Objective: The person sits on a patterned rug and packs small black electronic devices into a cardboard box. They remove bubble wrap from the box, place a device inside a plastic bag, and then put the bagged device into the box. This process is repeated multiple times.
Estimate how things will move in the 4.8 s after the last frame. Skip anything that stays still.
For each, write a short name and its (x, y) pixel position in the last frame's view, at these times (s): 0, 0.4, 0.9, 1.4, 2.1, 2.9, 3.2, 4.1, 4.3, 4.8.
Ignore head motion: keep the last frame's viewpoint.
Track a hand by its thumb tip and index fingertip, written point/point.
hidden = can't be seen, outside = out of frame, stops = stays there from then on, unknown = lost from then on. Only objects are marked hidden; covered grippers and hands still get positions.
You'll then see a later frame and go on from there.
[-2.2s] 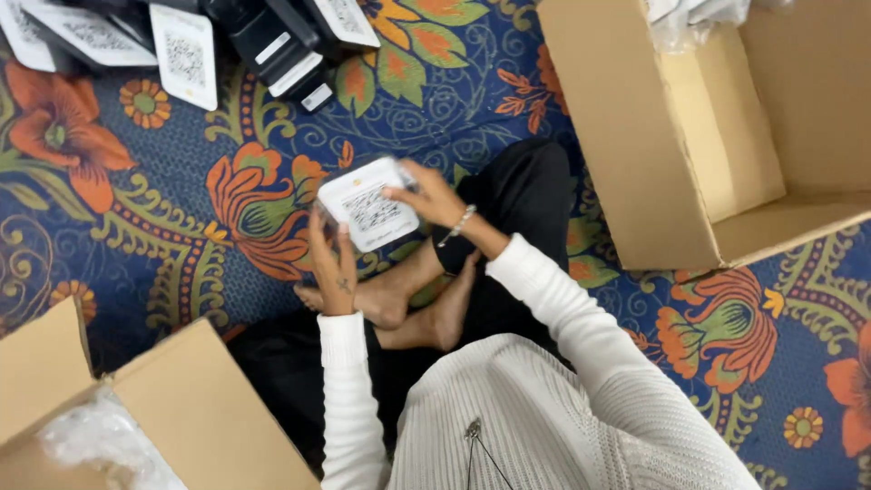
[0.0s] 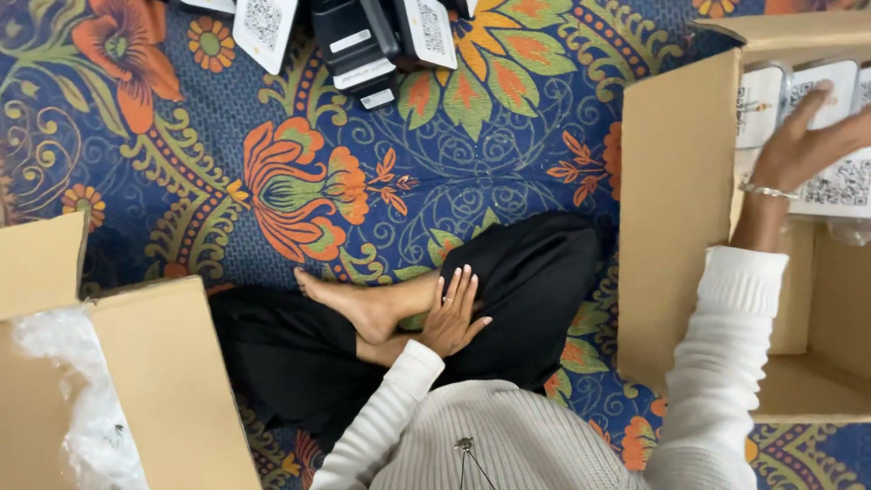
bagged black device with white QR face: (833, 180) (802, 193) stops
black device with white QR face: hidden hidden outside (446, 182) (370, 249) stops
clear plastic bag: hidden hidden hidden hidden (52, 376) (59, 342) (40, 349) (166, 337) (289, 362) (342, 372)
left hand: (488, 318)/(471, 275) (456, 298)/(432, 260) (454, 300)/(431, 265) (451, 295)/(427, 258) (152, 390)/(137, 377) (94, 319)/(76, 312) (41, 330)/(16, 332) (167, 386)/(156, 367) (198, 359)/(197, 341) (300, 319)/(293, 297)
right hand: (817, 97)/(862, 84) outside outside (460, 162)/(450, 156) (291, 381)/(250, 335) (179, 415)/(143, 405) (178, 411)/(144, 401) (275, 264)/(270, 231) (369, 277)/(360, 257) (425, 275)/(417, 262)

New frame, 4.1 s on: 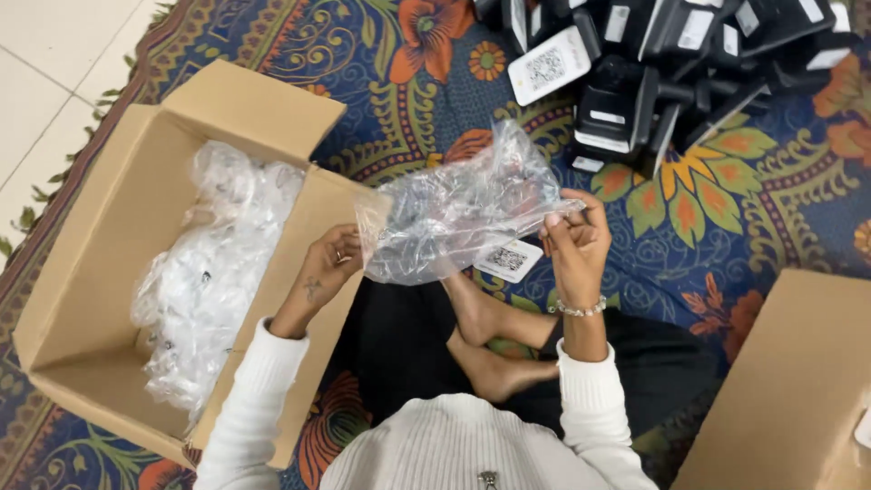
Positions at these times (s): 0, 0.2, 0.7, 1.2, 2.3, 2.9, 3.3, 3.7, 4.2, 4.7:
clear plastic bag: (460, 211) (517, 291) (557, 325) (567, 324) (538, 303) (533, 303) (552, 292) (519, 263) (523, 280) (546, 242)
left hand: (362, 249)/(363, 228) (396, 245)/(402, 232) (515, 268)/(518, 250) (517, 274)/(519, 268) (479, 247)/(474, 244) (473, 248)/(471, 248) (541, 256)/(540, 241) (455, 223)/(455, 226) (439, 222)/(438, 224) (463, 205)/(470, 194)
right hand: (548, 217)/(565, 193) (597, 273)/(601, 255) (623, 300)/(623, 287) (629, 313)/(631, 298) (597, 302)/(598, 294) (611, 288)/(611, 288) (554, 255)/(555, 248) (586, 268)/(604, 242) (602, 285)/(607, 281) (622, 245)/(645, 243)

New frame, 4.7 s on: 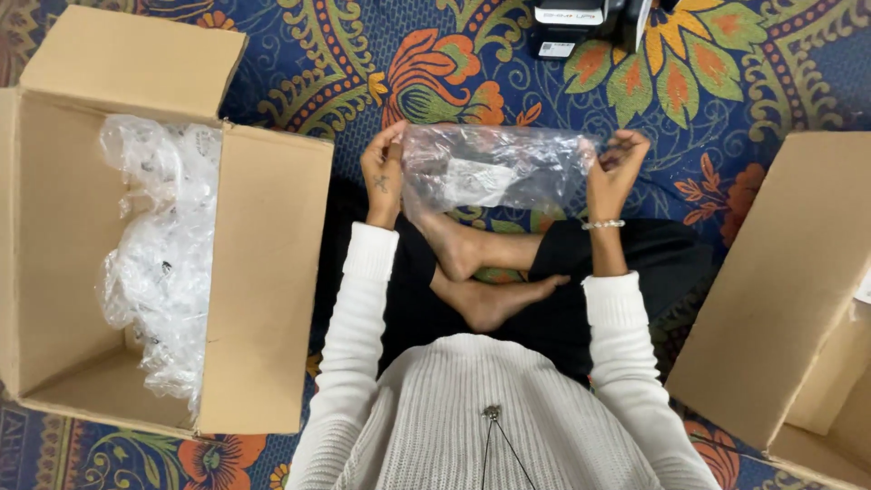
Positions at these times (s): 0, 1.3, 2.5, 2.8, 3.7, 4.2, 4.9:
black device with white QR face: (478, 182) (478, 182) (478, 182) (478, 182) (478, 182) (482, 184) (546, 234)
clear plastic bag: (497, 169) (500, 180) (488, 205) (452, 167) (483, 93) (470, 97) (463, 110)
left hand: (400, 144)/(404, 127) (400, 221)/(400, 221) (399, 205)/(403, 205) (344, 149)/(350, 145) (453, 136)/(452, 125) (469, 132)/(470, 114) (472, 137)/(481, 117)
right hand: (588, 147)/(614, 137) (578, 217)/(579, 211) (579, 192)/(581, 196) (569, 163)/(572, 176) (492, 161)/(489, 152) (470, 203)/(467, 181) (579, 226)/(583, 207)

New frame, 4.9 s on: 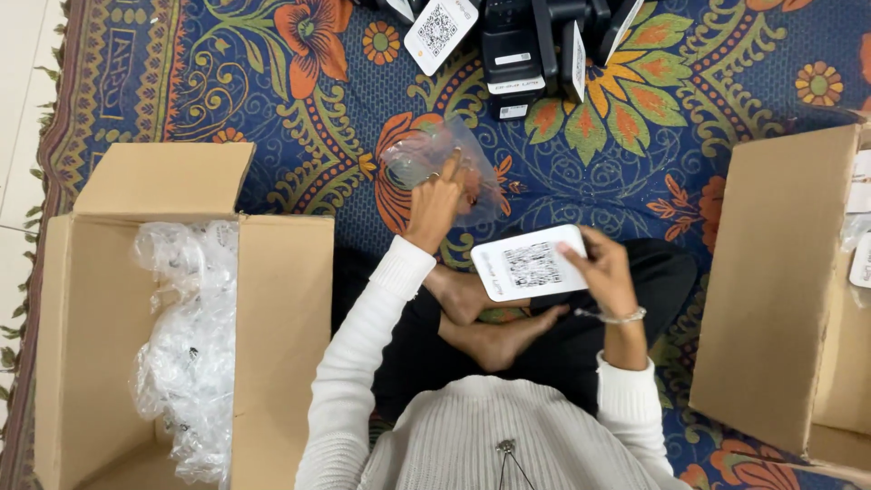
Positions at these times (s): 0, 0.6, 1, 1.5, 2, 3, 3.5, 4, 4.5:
black device with white QR face: (531, 264) (549, 224) (527, 239) (514, 239) (494, 228) (494, 235) (501, 243) (502, 248) (494, 248)
clear plastic bag: (440, 166) (474, 194) (490, 212) (532, 254) (507, 248) (500, 238) (502, 239) (503, 248) (495, 252)
left hand: (450, 187)/(456, 169) (497, 227)/(513, 181) (534, 291)/(562, 247) (566, 317)/(590, 284) (524, 302)/(536, 281) (440, 259)/(437, 252) (469, 242)/(463, 237) (466, 250)/(472, 238) (457, 264)/(465, 222)
right hand: (555, 250)/(557, 233) (579, 249)/(573, 232) (558, 267)/(564, 247) (560, 254)/(542, 242) (522, 249)/(509, 236) (557, 238)/(557, 225) (535, 236)/(541, 231) (533, 238)/(529, 216) (525, 250)/(515, 215)

